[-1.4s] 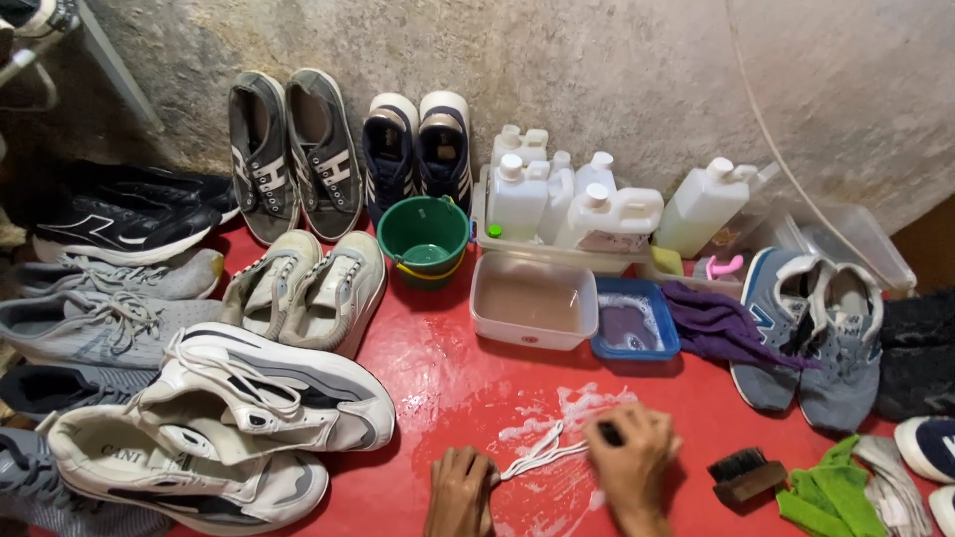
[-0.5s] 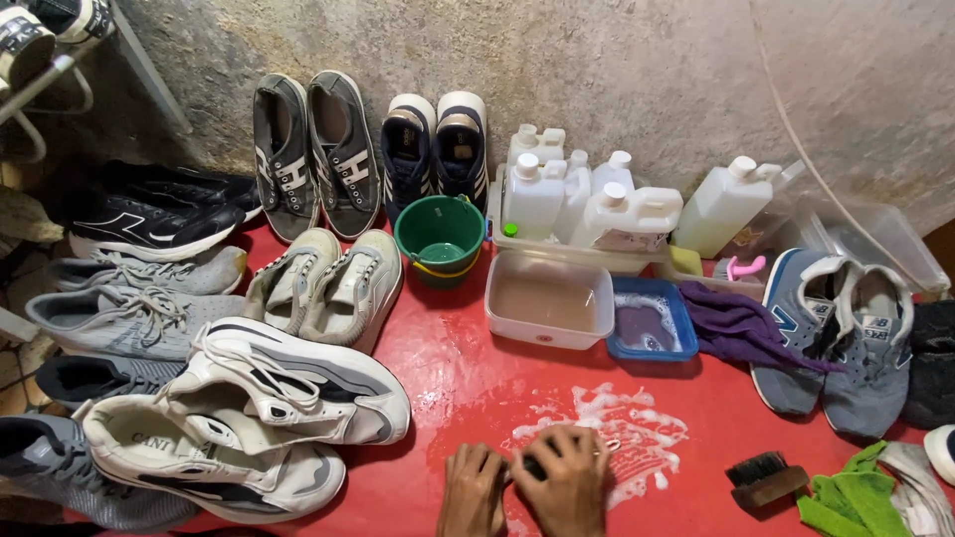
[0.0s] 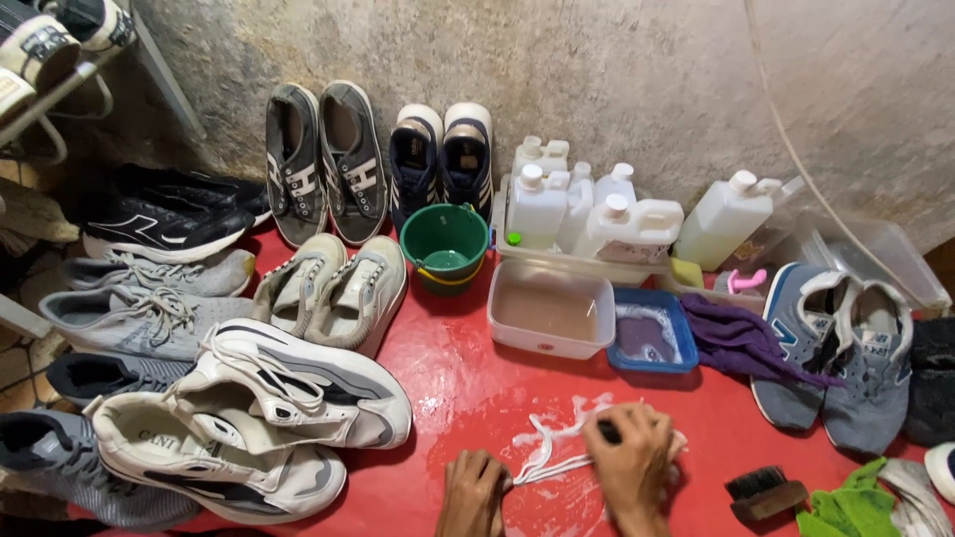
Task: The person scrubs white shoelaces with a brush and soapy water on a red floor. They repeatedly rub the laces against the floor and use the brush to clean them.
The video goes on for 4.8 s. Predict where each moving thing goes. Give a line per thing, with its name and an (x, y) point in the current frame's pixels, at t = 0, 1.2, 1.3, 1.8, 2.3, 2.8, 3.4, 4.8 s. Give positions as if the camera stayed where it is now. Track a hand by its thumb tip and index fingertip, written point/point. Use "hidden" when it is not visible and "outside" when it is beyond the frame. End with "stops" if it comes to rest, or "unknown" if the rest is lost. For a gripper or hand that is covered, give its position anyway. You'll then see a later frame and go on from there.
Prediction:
black scrubbing brush: (612, 433) (612, 427) (571, 452) (658, 441) (605, 469) (703, 473) stops
left hand: (505, 482)/(505, 480) (506, 480)/(503, 480) (506, 483)/(502, 482) (506, 482)/(505, 483) (506, 482)/(504, 480) (508, 488)/(505, 484) (499, 501)/(497, 482) (491, 478)/(483, 477)
right hand: (584, 420)/(595, 422) (590, 416)/(601, 419) (549, 440)/(562, 440) (634, 435)/(644, 436) (579, 462)/(598, 458) (560, 459)/(534, 410) (600, 475)/(593, 467) (609, 454)/(604, 445)

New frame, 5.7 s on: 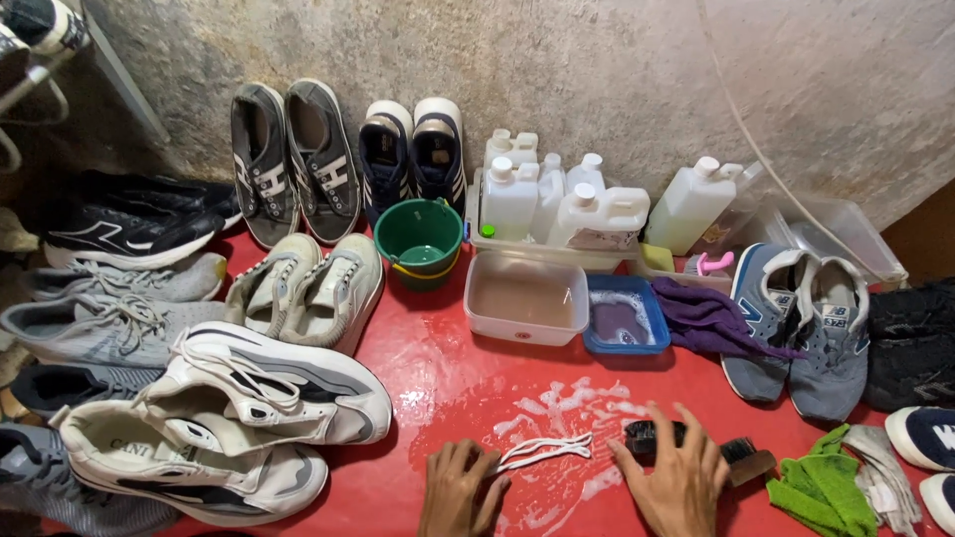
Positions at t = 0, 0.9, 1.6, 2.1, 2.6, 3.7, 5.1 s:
white shoelaces: (545, 449) (479, 476) (518, 456) (544, 441) (508, 467) (516, 461) (503, 467)
black scrubbing brush: (655, 439) (514, 445) (563, 430) (616, 434) (536, 448) (539, 439) (536, 454)
left hand: (507, 477)/(498, 457) (488, 476)/(483, 458) (492, 480)/(494, 471) (501, 474)/(493, 471) (497, 477)/(494, 474) stops
right hand: (611, 444)/(652, 406) (495, 474)/(504, 442) (538, 447)/(550, 427) (586, 444)/(596, 429) (499, 466)/(508, 453) (521, 445)/(528, 434) (498, 477)/(508, 458)

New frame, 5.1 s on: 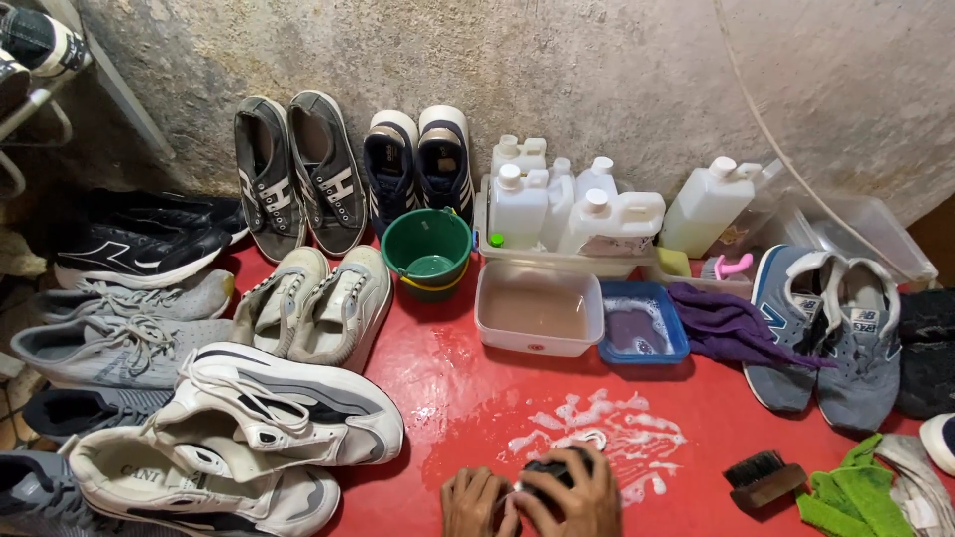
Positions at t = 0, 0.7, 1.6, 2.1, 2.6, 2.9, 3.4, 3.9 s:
white shoelaces: (519, 483) (544, 470) (515, 490) (529, 479) (550, 465) (533, 475) (528, 480) (522, 484)
black scrubbing brush: (555, 476) (605, 449) (556, 473) (575, 464) (619, 445) (582, 468) (556, 474) (565, 469)
right hand: (515, 495)/(524, 475) (565, 460)/(574, 444) (517, 489)/(525, 472) (536, 467)/(545, 454) (578, 441)/(586, 434) (542, 479)/(550, 463) (516, 489)/(524, 476) (527, 475)/(535, 464)

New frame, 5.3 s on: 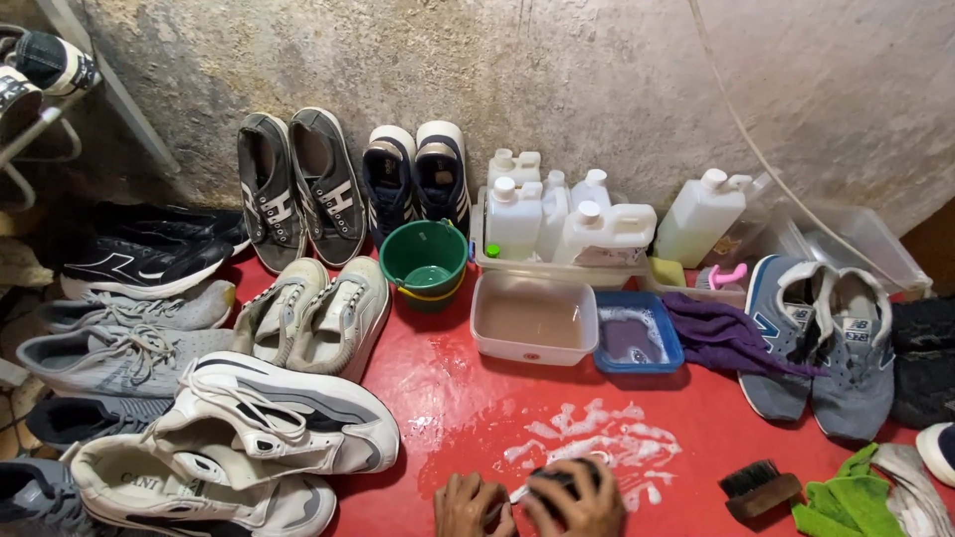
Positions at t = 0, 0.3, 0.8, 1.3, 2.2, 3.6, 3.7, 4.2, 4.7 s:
white shoelaces: (521, 492) (556, 474) (533, 485) (540, 483) (553, 479) (520, 495) (522, 494) (531, 488) (559, 469)
black scrubbing brush: (564, 485) (631, 452) (585, 469) (550, 485) (624, 451) (567, 484) (546, 497) (586, 475) (638, 454)
right hand: (522, 497)/(531, 477) (591, 451)/(600, 439) (550, 474)/(558, 461) (509, 498)/(518, 485) (586, 449)/(594, 439) (527, 500)/(551, 463) (508, 509)/(516, 499) (548, 486)/(553, 471) (598, 445)/(608, 439)

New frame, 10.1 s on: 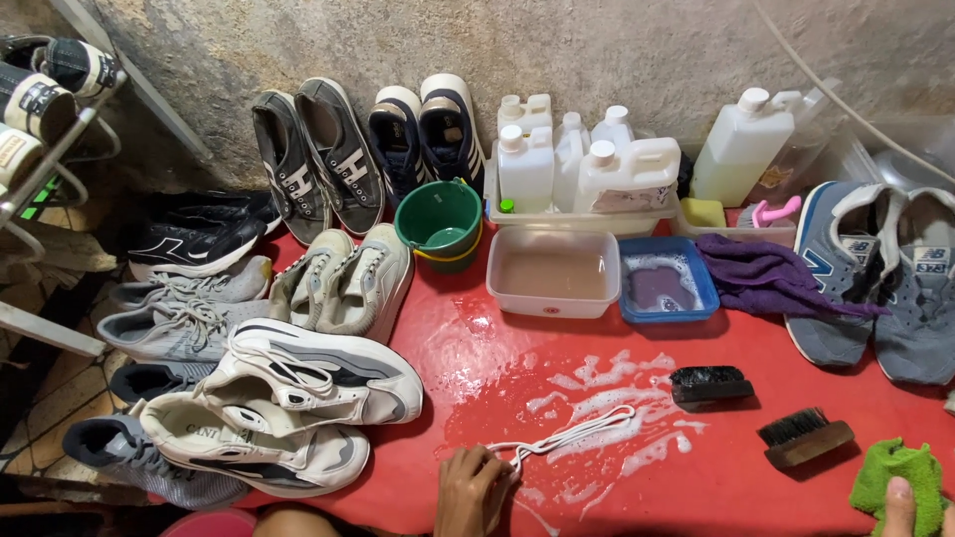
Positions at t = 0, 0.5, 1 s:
left hand: (519, 472)/(508, 469) (511, 473)/(508, 470) (493, 468)/(491, 463)

